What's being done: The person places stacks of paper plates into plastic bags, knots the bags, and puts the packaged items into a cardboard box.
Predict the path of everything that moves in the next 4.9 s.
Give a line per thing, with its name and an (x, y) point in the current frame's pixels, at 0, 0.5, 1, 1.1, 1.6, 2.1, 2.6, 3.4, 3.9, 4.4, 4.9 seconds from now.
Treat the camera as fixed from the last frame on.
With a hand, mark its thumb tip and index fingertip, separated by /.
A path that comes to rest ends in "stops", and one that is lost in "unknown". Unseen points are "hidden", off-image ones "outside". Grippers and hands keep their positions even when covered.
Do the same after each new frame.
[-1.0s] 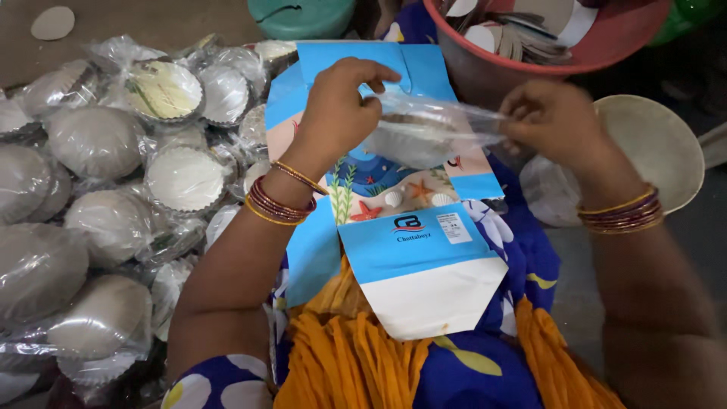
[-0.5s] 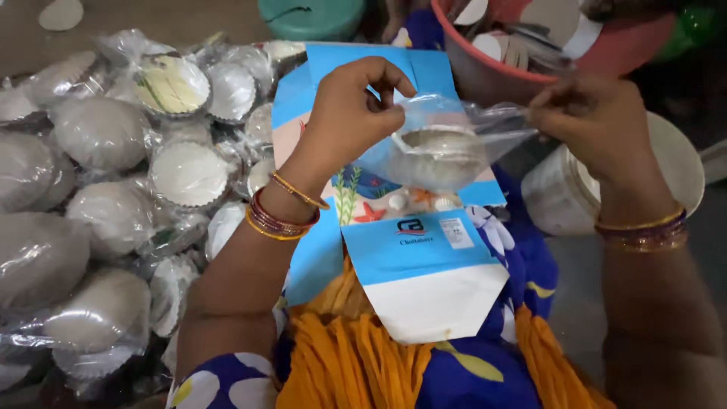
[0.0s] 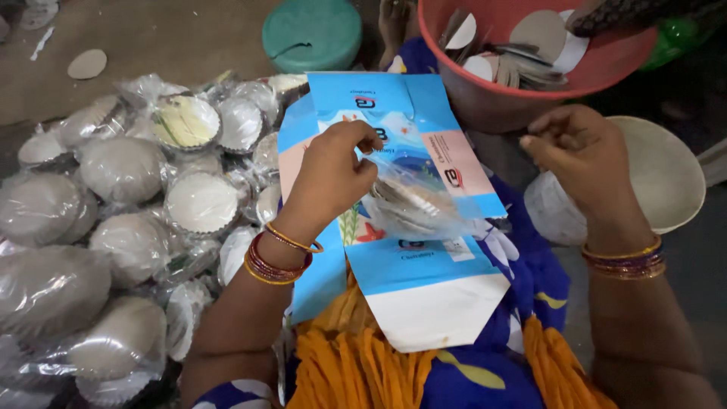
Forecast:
clear plastic bag of paper plates: (411, 202) (396, 191) (402, 196) (407, 194) (395, 191) (418, 203) (437, 166) (461, 182) (435, 237) (432, 195) (440, 240)
left hand: (370, 162)/(378, 142) (348, 149)/(359, 136) (366, 186)/(370, 155) (373, 168)/(372, 162) (448, 219)/(467, 202) (409, 181)/(413, 152) (390, 162)/(395, 145) (442, 223)/(455, 219) (432, 203)/(441, 187) (432, 216)/(447, 210) (449, 233)/(449, 217)
right hand: (523, 149)/(525, 133) (496, 214)/(483, 198) (476, 198)/(466, 187) (490, 171)/(481, 163) (462, 169)/(412, 197) (458, 204)/(467, 232) (477, 162)/(471, 187) (472, 171)/(459, 187) (450, 224)/(439, 237) (466, 219)/(469, 211) (460, 242)/(456, 236)

